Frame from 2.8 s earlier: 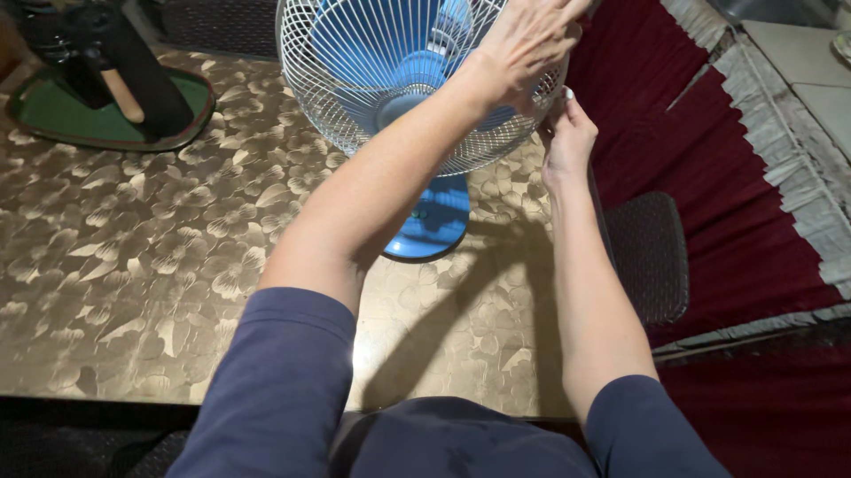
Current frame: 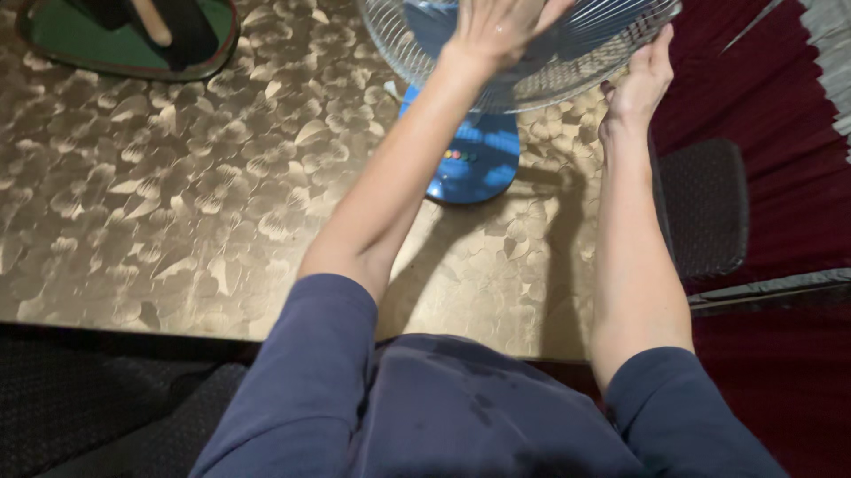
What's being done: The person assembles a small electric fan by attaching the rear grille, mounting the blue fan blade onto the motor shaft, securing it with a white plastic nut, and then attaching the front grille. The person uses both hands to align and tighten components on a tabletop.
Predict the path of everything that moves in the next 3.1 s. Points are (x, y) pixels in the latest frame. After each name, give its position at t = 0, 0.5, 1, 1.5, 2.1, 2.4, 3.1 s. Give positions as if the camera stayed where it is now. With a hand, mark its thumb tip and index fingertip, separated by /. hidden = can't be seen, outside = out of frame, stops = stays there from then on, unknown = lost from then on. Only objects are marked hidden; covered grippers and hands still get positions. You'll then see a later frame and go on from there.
left hand: (532, 5)/outside (445, 85)/(382, 76) (466, 101)/(465, 88) (459, 98)/(449, 73) (454, 90)/(426, 65) (450, 79)/(427, 61) (459, 87)/(418, 54)
right hand: (648, 42)/(660, 15) (603, 81)/(594, 72) (512, 107)/(489, 86) (510, 105)/(489, 75) (530, 90)/(496, 66) (540, 88)/(503, 71) (540, 95)/(508, 82)

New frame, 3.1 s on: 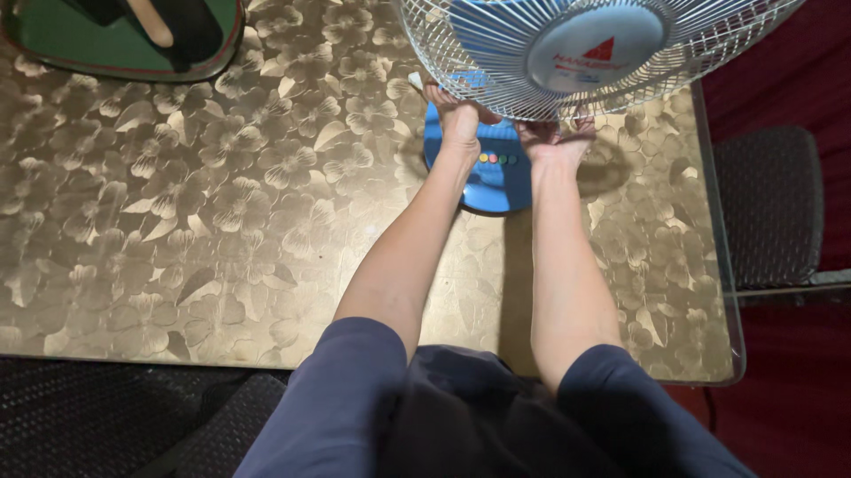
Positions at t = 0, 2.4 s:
blue electric fan with wire grille: (558, 66) (614, 63)
left hand: (497, 105)/(449, 67) outside
right hand: (589, 109)/(550, 92) outside

